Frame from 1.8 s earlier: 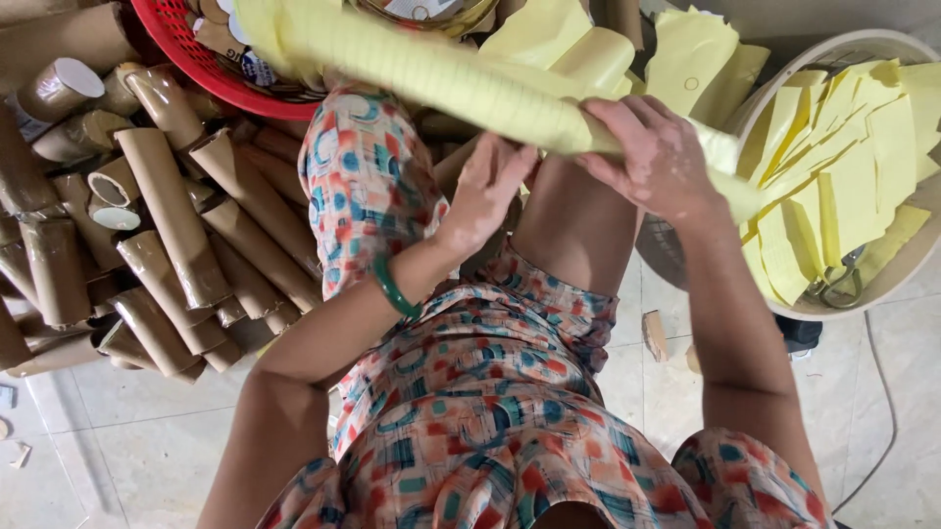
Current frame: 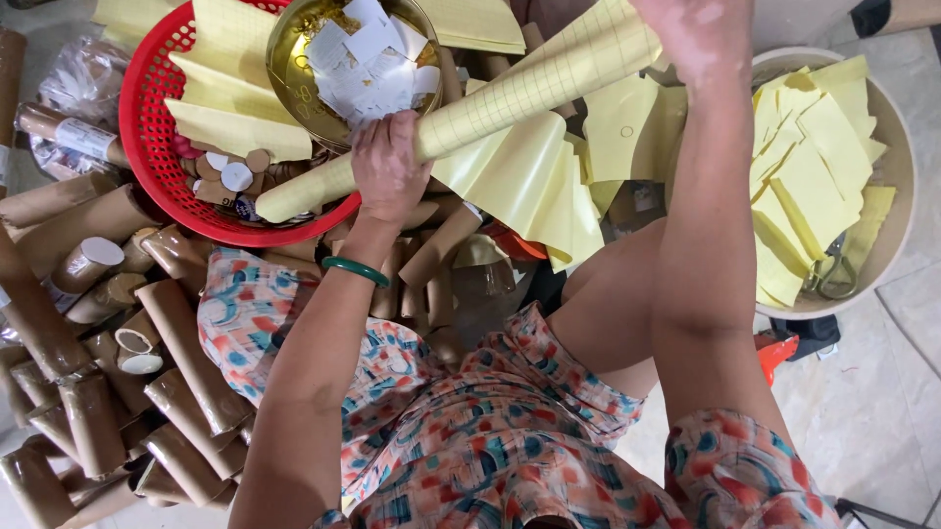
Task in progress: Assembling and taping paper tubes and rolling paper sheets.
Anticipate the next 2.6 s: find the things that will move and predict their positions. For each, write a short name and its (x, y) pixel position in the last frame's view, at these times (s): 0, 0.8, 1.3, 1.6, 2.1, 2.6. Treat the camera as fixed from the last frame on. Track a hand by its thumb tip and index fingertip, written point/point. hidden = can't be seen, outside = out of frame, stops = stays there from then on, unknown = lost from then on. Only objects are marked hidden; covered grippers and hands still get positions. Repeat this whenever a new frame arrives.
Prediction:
rolled yellow gridded paper sheet: (478, 115) (499, 135) (449, 155) (450, 160) (400, 146) (390, 128)
left hand: (430, 152)/(412, 115) (487, 214)/(470, 164) (473, 136)/(465, 120) (361, 58)/(389, 61) (301, 60)/(341, 61) (288, 63)/(319, 59)

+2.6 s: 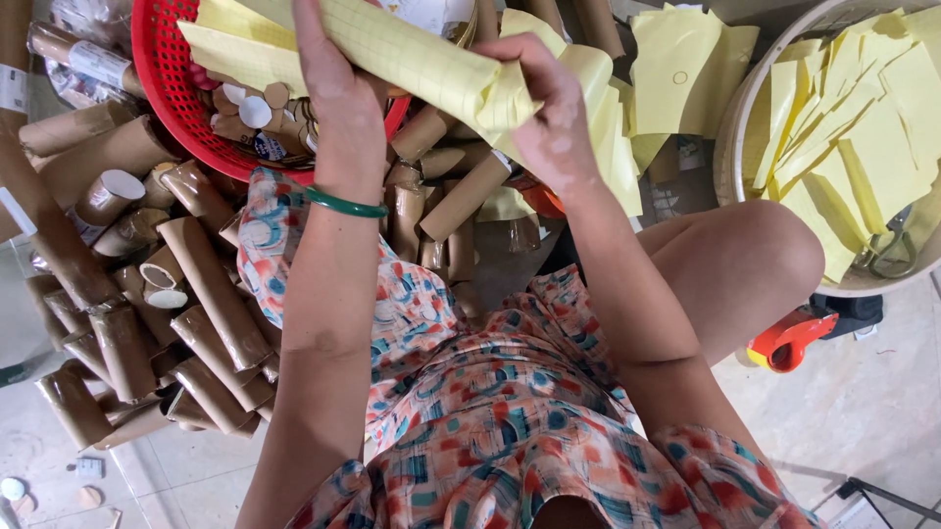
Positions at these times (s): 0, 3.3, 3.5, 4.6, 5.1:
rolled yellow gridded paper sheet: (412, 62) hidden hidden (525, 179) (523, 217)
right hand: (486, 88)/(479, 67) (489, 207)/(498, 154) (491, 204)/(502, 148) (517, 216)/(515, 170) (535, 264)/(553, 134)

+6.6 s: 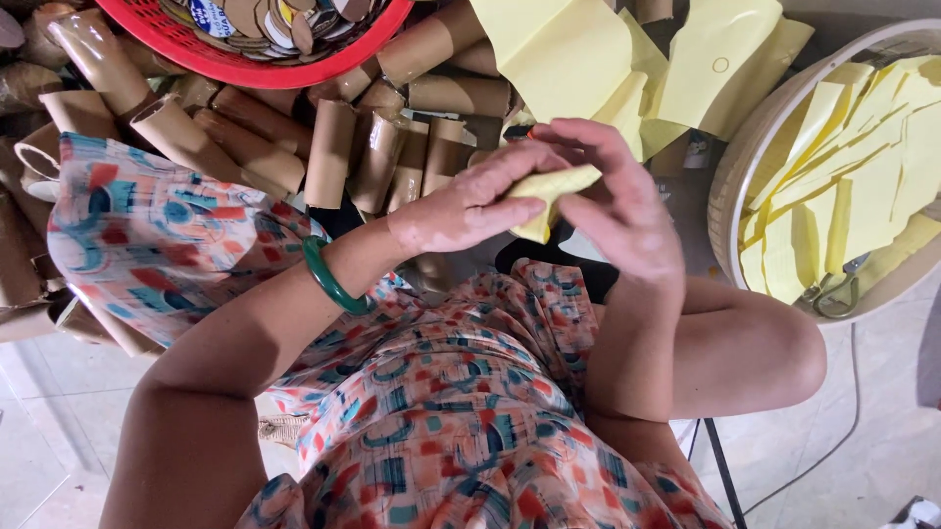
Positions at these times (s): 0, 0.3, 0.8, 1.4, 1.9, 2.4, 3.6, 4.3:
rolled yellow gridded paper sheet: (547, 198) (528, 224) (527, 199) (505, 155) (496, 148) (493, 153) (427, 92) (402, 105)
brown cardboard tube: (532, 213) (526, 216) (524, 212) (509, 160) (498, 155) (496, 158) (432, 114) (419, 129)
orange tape dispenser with clear tape: hidden hidden hidden hidden (541, 153) (538, 154) (517, 125) (531, 89)
left hand: (542, 207)/(570, 171) (518, 214)/(539, 152) (515, 181)/(537, 158) (498, 131)/(525, 121) (489, 123)/(515, 111) (487, 130)/(512, 116) (400, 59)/(438, 54) (393, 64)/(434, 53)
right hand: (560, 199)/(557, 123) (558, 185)/(549, 125) (544, 183)/(551, 117) (542, 121)/(536, 104) (527, 163)/(549, 116) (536, 156)/(544, 119) (484, 136)/(492, 100) (536, 125)/(550, 66)

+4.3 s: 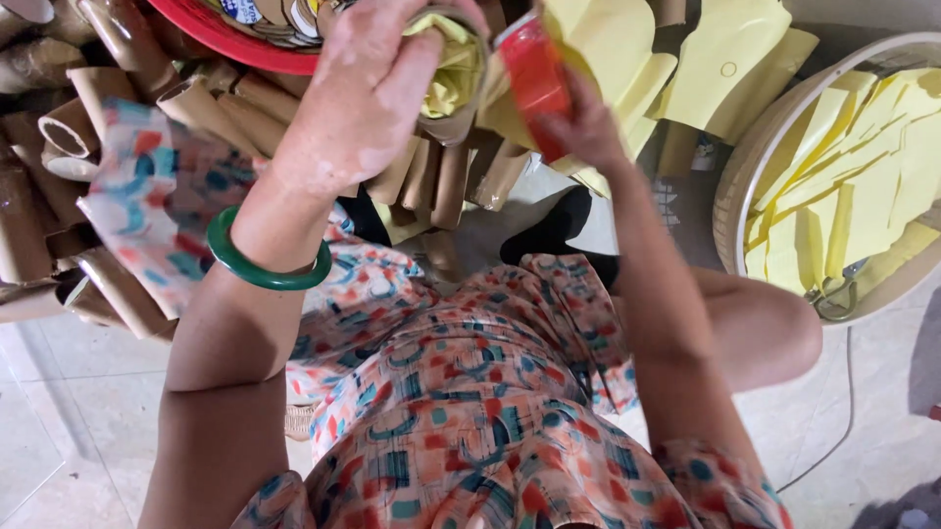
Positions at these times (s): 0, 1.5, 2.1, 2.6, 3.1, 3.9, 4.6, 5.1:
rolled yellow gridded paper sheet: (445, 66) (540, 186) stops
brown cardboard tube: (448, 100) (528, 181) stops
orange tape dispenser with clear tape: (538, 85) (856, 28) (766, 34) (752, 31) (727, 60) (728, 93) (724, 167) (716, 161)
small brown cardboard disc: hidden hidden hidden hidden hidden (446, 73) (526, 181) (532, 189)
left hand: (424, 34)/(467, 26) outside outside outside (347, 52)/(334, 52) (422, 64)/(424, 61) (525, 161)/(521, 152) (532, 167)/(524, 117)
right hand: (541, 121)/(558, 64) (938, 43)/outside (831, 53)/outside (816, 58)/outside (815, 100)/(807, 27) (805, 140)/(812, 69) (775, 228)/(792, 142) (772, 222)/(779, 143)

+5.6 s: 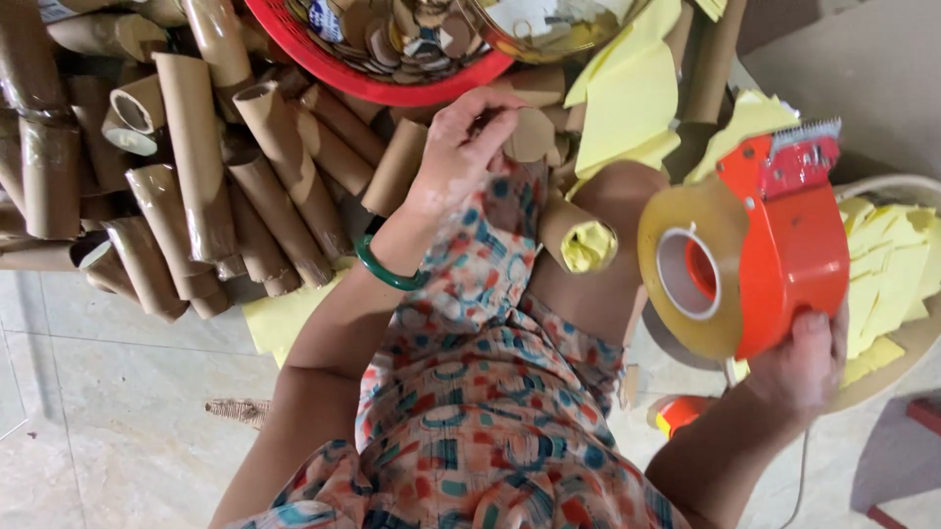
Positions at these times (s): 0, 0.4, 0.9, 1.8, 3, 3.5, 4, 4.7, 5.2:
orange tape dispenser with clear tape: (750, 253) (756, 240) (747, 237) (745, 245) (743, 258) (721, 313) (684, 353) (680, 348) (692, 365)
brown cardboard disc with white face: hidden hidden hidden (386, 3) (576, 226) (590, 235) stops
left hand: (511, 115)/(518, 108) (409, 39)/(396, 11) (422, 65)/(416, 48) (386, 4)/outside (556, 260)/(581, 236) (562, 266)/(588, 212) (617, 251)/(621, 252) (615, 246)/(629, 244) (576, 196)/(574, 198)
right hand: (814, 314)/(800, 259) (834, 302)/(818, 258) (827, 293)/(802, 244) (820, 302)/(787, 254) (785, 330)/(782, 272) (755, 397)/(769, 299) (699, 442)/(723, 315) (690, 431)/(720, 314) (714, 443)/(728, 328)

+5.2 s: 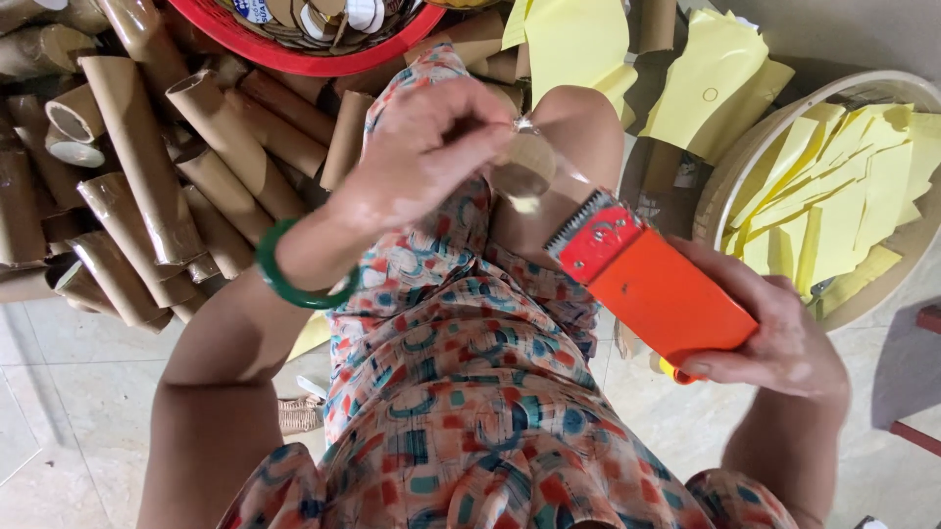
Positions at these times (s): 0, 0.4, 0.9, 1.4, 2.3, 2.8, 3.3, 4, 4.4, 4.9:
brown cardboard tube: (519, 169) (519, 169) (528, 180) (530, 177) (494, 114) (504, 125) (502, 148) (509, 144) (513, 142) (521, 104)
orange tape dispenser with clear tape: (654, 289) (626, 253) (618, 247) (621, 256) (723, 227) (686, 213) (667, 250) (643, 255) (667, 228) (607, 187)
brown cardboard disc with white face: (523, 165) (523, 165) (533, 174) (535, 173) (502, 104) (516, 121) (513, 145) (518, 141) (521, 138) (524, 98)
left hand: (501, 127)/(502, 131) (441, 81)/(443, 88) (538, 200)/(547, 119) (567, 237)/(561, 168) (497, 145)/(510, 88) (516, 181)/(529, 80) (528, 216)/(518, 71) (534, 150)/(543, 162) (429, 72)/(438, 78) (554, 85)/(547, 47)
right hand: (683, 364)/(686, 247) (643, 311)/(651, 225) (623, 294)/(634, 214) (631, 312)/(633, 223) (731, 318)/(757, 190) (697, 291)/(725, 183) (684, 324)/(707, 211) (678, 347)/(682, 212) (688, 285)/(688, 189) (611, 238)/(620, 143)

